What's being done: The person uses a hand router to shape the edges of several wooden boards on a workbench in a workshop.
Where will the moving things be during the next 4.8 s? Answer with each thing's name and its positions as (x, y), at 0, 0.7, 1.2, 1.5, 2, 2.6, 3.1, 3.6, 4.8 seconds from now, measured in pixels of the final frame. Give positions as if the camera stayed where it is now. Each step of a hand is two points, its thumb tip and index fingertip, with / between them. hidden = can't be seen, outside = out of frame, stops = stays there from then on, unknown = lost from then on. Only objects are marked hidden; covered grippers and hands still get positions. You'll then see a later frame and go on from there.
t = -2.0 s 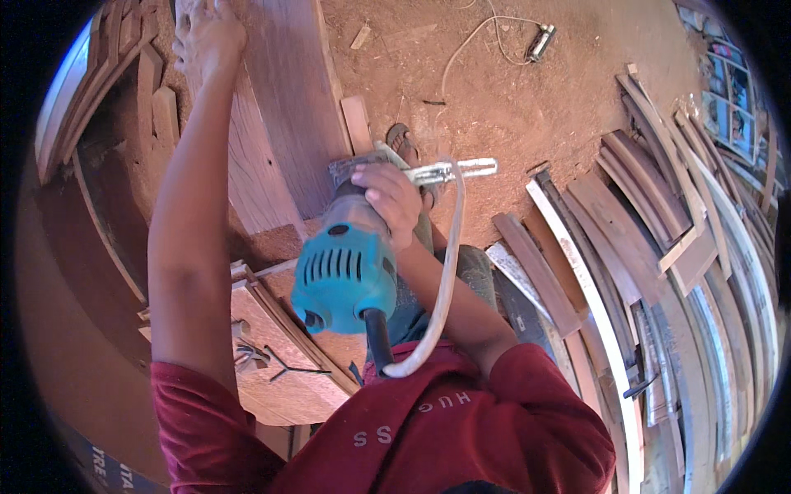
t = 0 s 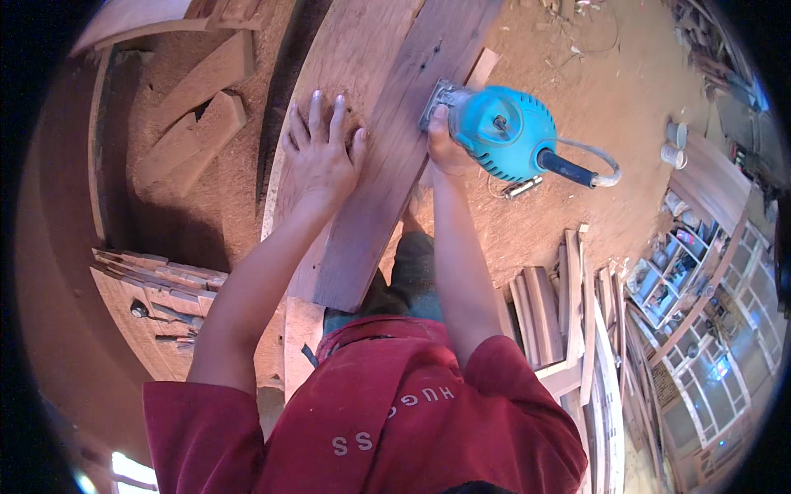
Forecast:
teal hand router: (497, 128) (538, 70) (556, 34) (564, 22) (568, 6) outside outside outside (607, 258)
reddish-brown two-tone board: (381, 136) (390, 105) (390, 94) (389, 91) (392, 89) (390, 87) (390, 90) (381, 106) (396, 58)
left hand: (358, 132)/(337, 98) (361, 138)/(343, 101) (363, 144)/(343, 106) (365, 144)/(344, 106) (365, 146)/(344, 107) (366, 146)/(345, 107) (363, 146)/(342, 108) (350, 125)/(337, 93) (342, 186)/(327, 113)
right hand: (430, 108)/(468, 97) (474, 44)/(533, 46) (496, 12)/(553, 20) (506, 1)/(555, 11) outside outside outside outside (620, 237)/(598, 207)

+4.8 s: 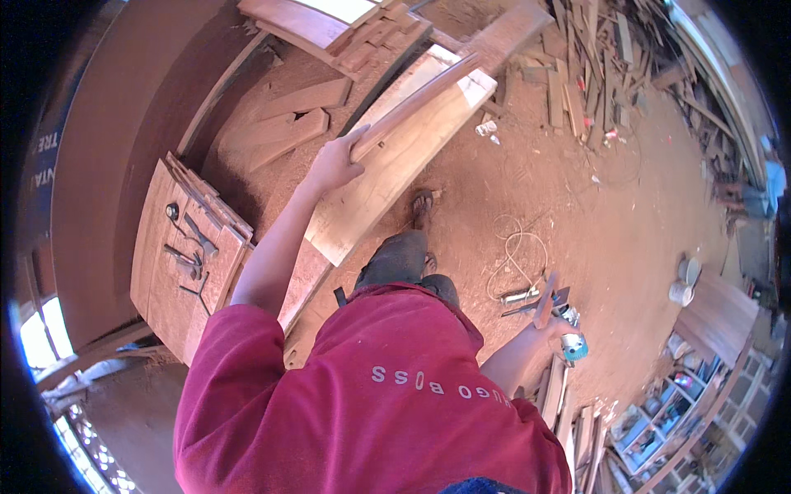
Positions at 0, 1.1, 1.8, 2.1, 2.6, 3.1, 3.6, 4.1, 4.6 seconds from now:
teal hand router: (570, 336) (612, 165) (609, 133) (619, 126) (622, 125) (616, 112) (602, 99) (617, 125) (651, 190)
reddish-brown two-tone board: (408, 109) (392, 116) (363, 86) (282, 67) (294, 30) (295, 45) (304, 14) (293, 13) (288, 10)
left hand: (360, 166)/(368, 125) (349, 156)/(340, 138) (355, 93)/(335, 93) (266, 5)/outside outside (260, 18)/(245, 24) (346, 54)/(330, 39) (335, 38)/(321, 28) (363, 148)/(345, 140)
right hand: (584, 313)/(566, 288) (619, 149)/(581, 122) (610, 120)/(572, 100) (618, 109)/(581, 91) (623, 109)/(609, 109) (614, 101)/(605, 103) (601, 90)/(590, 89) (618, 116)/(605, 114) (656, 179)/(642, 172)

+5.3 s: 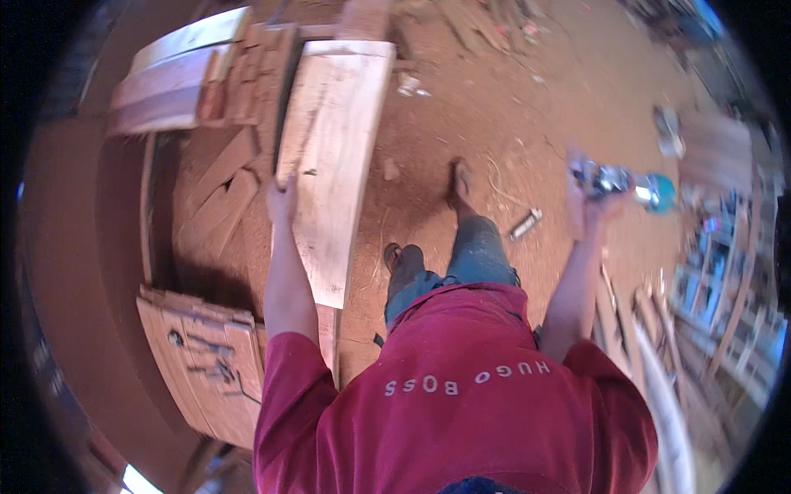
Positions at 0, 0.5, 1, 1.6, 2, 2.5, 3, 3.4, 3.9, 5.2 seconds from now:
teal hand router: (635, 188) (541, 269) (497, 297) (432, 274) (364, 227) (376, 220) (342, 227) (333, 258) (352, 204) (400, 82)
pale wooden board: (329, 161) (344, 187) (337, 193) (341, 194) (336, 191) (344, 203) (343, 167) (352, 169) (344, 165) (344, 188)
left hand: (302, 178)/(287, 179) (312, 182)/(282, 177) (330, 132)/(295, 127) (334, 147)/(297, 131) (329, 162)/(305, 148) (330, 162)/(307, 148) (322, 161)/(301, 147) (324, 160)/(301, 146) (325, 163)/(303, 149) (332, 167)/(308, 151)
right hand: (630, 183)/(619, 177) (510, 265)/(526, 264) (464, 295)/(485, 290) (398, 280)/(431, 270) (347, 245)/(381, 231) (341, 239)/(379, 224) (332, 248)/(372, 229) (328, 262)/(364, 246) (338, 213)/(378, 194) (369, 101)/(409, 82)

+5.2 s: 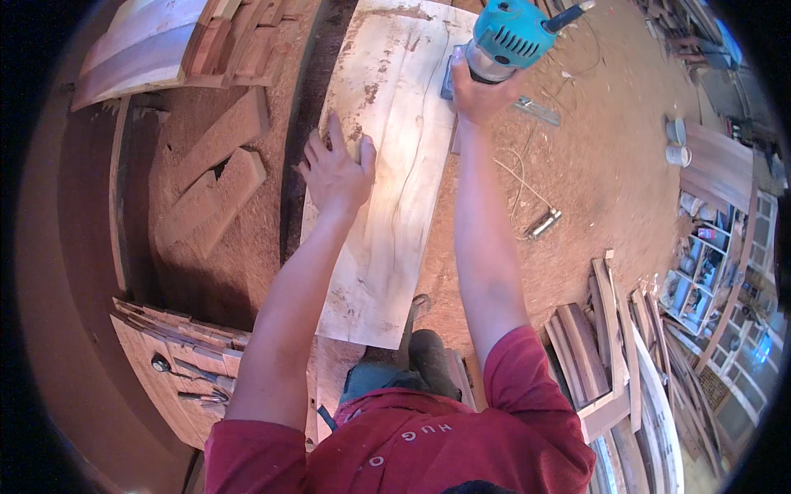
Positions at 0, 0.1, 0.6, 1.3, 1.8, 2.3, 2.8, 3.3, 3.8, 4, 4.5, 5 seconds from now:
teal hand router: (504, 40) (507, 35) outside outside (435, 349) (447, 321) (482, 200) (500, 103) (493, 141) (441, 355) (446, 345) (476, 207)
pale wooden board: (386, 173) (387, 172) (382, 172) (385, 185) (386, 227) (378, 241) (381, 232) (381, 232) (389, 247) (390, 243) (386, 244) (386, 258)
right hand: (451, 53)/(513, 43) (453, 46)/(515, 36) (465, 4)/(526, 2) (468, 8)/(529, 4) (396, 325)/(420, 301) (402, 301)/(449, 272) (426, 195)/(477, 177) (442, 111)/(519, 94) (425, 170)/(494, 130) (398, 330)/(412, 310) (401, 328)/(439, 301) (422, 213)/(483, 197)

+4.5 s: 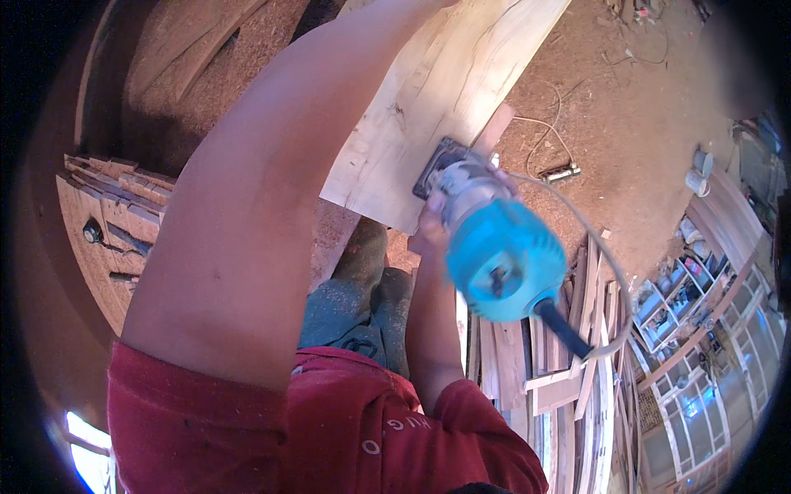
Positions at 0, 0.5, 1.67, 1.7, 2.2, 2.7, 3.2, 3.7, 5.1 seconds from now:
teal hand router: (497, 245) (631, 63) (519, 215) (526, 204) (639, 69) (410, 325) (465, 269) (547, 172) (448, 193)
pale wooden board: (439, 93) (431, 111) (423, 107) (421, 105) (422, 121) (425, 120) (426, 110) (415, 117) (427, 52)
right hand: (437, 201)/(504, 179) (557, 36)/(633, 61) (453, 161)/(527, 155) (459, 151)/(534, 146) (544, 47)/(614, 70) (375, 279)/(452, 292) (410, 218)/(488, 204) (462, 127)/(533, 122) (467, 163)/(509, 157)

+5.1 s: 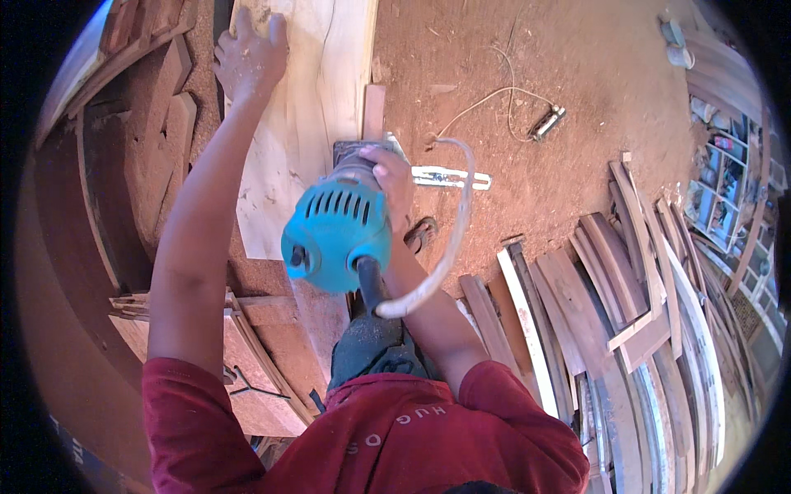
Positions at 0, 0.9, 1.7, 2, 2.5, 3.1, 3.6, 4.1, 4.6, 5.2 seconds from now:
teal hand router: (340, 225) outside outside outside outside hidden hidden hidden hidden outside
pale wooden board: (307, 111) (311, 70) (313, 67) (315, 63) (312, 58) (311, 49) (311, 44) (314, 39) (306, 40) (300, 26)
left hand: (280, 17)/(240, 9) (286, 27)/(242, 14) (292, 26)/(243, 14) (292, 27)/(242, 14) (290, 26)/(242, 12) (291, 26)/(241, 13) (290, 28)/(238, 13) (292, 28)/(240, 15) (290, 32)/(239, 19) (274, 29)/(243, 18)
right hand: (349, 190)/(371, 165) (315, 13)/outside outside outside outside unknown

